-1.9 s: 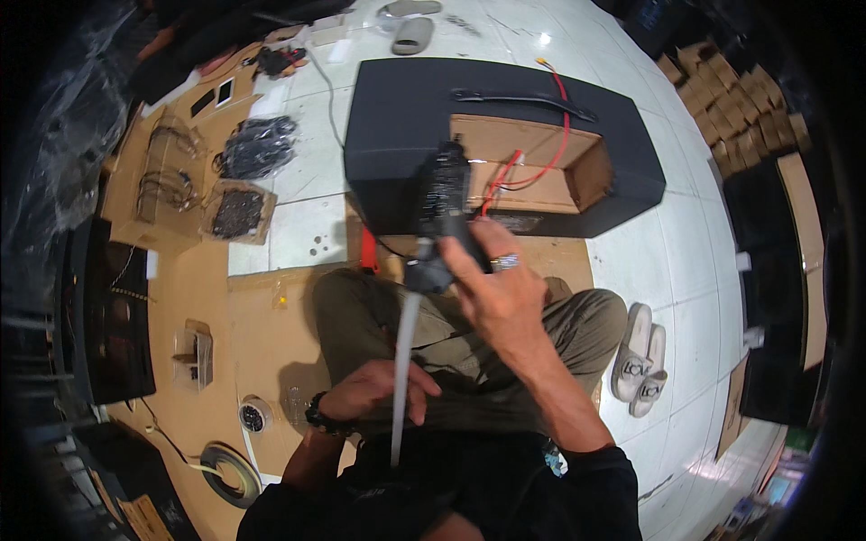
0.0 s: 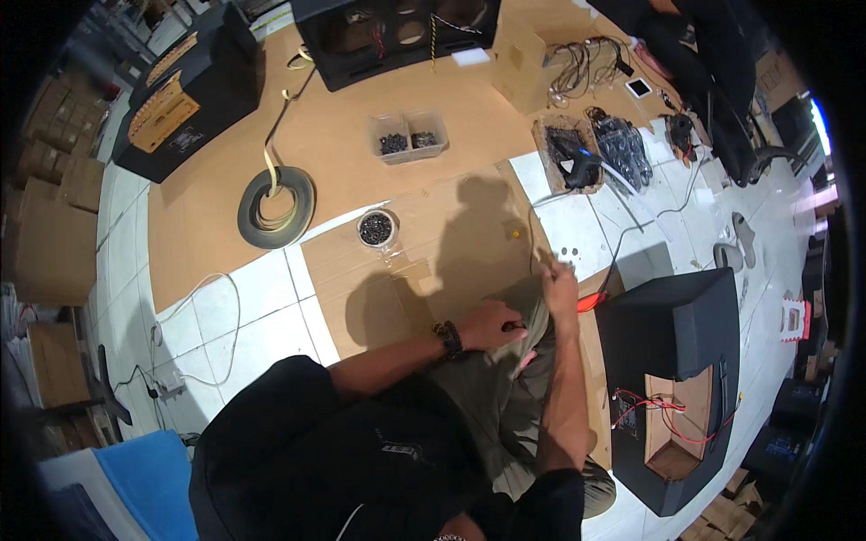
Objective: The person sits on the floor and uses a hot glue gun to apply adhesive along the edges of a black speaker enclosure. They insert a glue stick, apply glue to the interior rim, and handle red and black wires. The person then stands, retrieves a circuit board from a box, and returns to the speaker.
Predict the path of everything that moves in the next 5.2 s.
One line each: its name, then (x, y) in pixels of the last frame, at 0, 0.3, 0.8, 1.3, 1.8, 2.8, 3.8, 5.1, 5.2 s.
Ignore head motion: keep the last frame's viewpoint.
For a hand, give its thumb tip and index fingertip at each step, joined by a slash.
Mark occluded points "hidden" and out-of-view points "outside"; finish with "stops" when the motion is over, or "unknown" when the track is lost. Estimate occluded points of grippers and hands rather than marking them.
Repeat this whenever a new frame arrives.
orange lighter: hidden hidden hidden (561, 516) (544, 487) (546, 505) stops
left hand: (526, 334)/(513, 330) (495, 324)/(491, 317) (517, 275)/(520, 278) (454, 341)/(454, 340) (495, 404)/(494, 401) (472, 362)/(468, 350) (727, 516)/(721, 508) unknown
right hand: (548, 264)/(553, 253) (545, 335)/(555, 321) (591, 528)/(609, 520) outside (531, 493)/(538, 499) (510, 518)/(521, 519) outside unknown

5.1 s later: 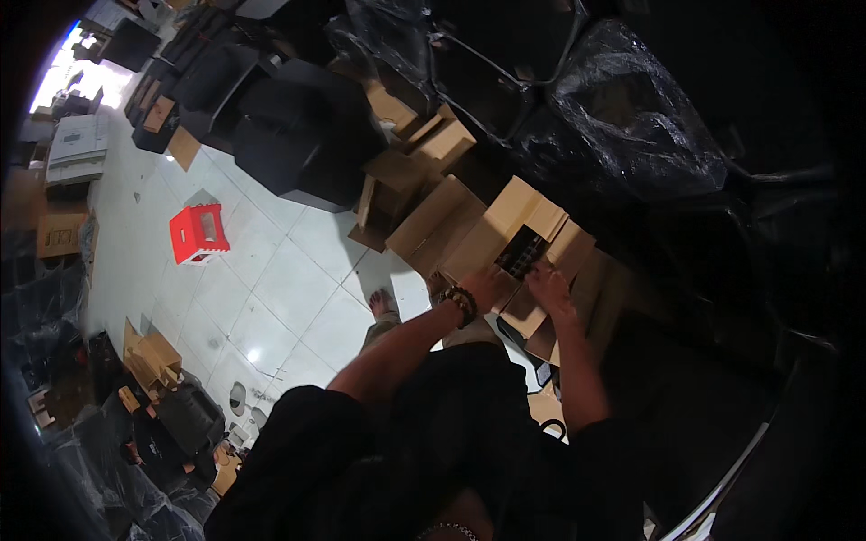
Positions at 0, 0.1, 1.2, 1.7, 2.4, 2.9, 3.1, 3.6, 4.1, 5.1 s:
amplifier circuit board with gold knob panel: (521, 252) (521, 252) (506, 255) (484, 249) (542, 192) (379, 275) (307, 379) (347, 502) outside outside
small brown cardboard box: (522, 250) (532, 254) (515, 254) (503, 237) (437, 162) (414, 163) (414, 163) hidden hidden hidden
left hand: (494, 298)/(498, 289) (500, 291)/(498, 281) (466, 272)/(463, 253) (443, 275)/(446, 253) (402, 167)/(380, 155) (375, 408)/(371, 406) (383, 428)/(381, 426) (476, 469)/(479, 465) (472, 509)/(474, 503) outside
right hand: (526, 277)/(531, 269) (532, 274)/(538, 263) (539, 259)/(526, 260) (513, 252)/(510, 252) (583, 183)/(585, 173) (430, 299)/(426, 294) (368, 361)/(362, 357) (332, 494)/(330, 488) outside outside

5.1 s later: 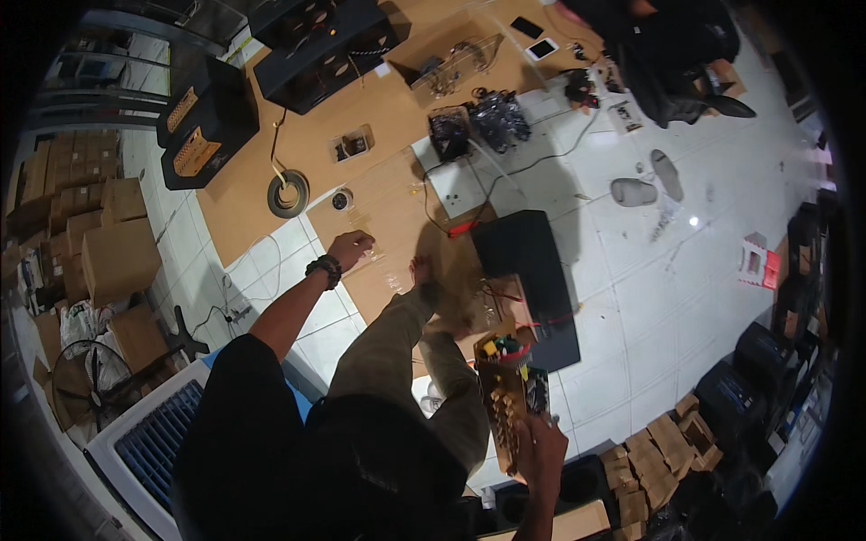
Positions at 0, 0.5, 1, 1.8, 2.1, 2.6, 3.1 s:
amplifier circuit board with gold knob panel: (511, 396) (501, 317) (470, 338) (424, 335) (441, 337) (438, 326) (443, 315)
left hand: (370, 243)/(371, 244) (371, 244)/(373, 228) (364, 234)/(365, 224) (403, 310)/(410, 306) (425, 335)/(431, 332) (428, 308)/(430, 301) (465, 223)/(468, 216)
right hand: (521, 425)/(522, 422) (494, 322)/(495, 318) (467, 354)/(475, 360) (428, 344)/(432, 347) (432, 346)/(434, 341) (422, 328)/(426, 326) (429, 325)/(433, 324)

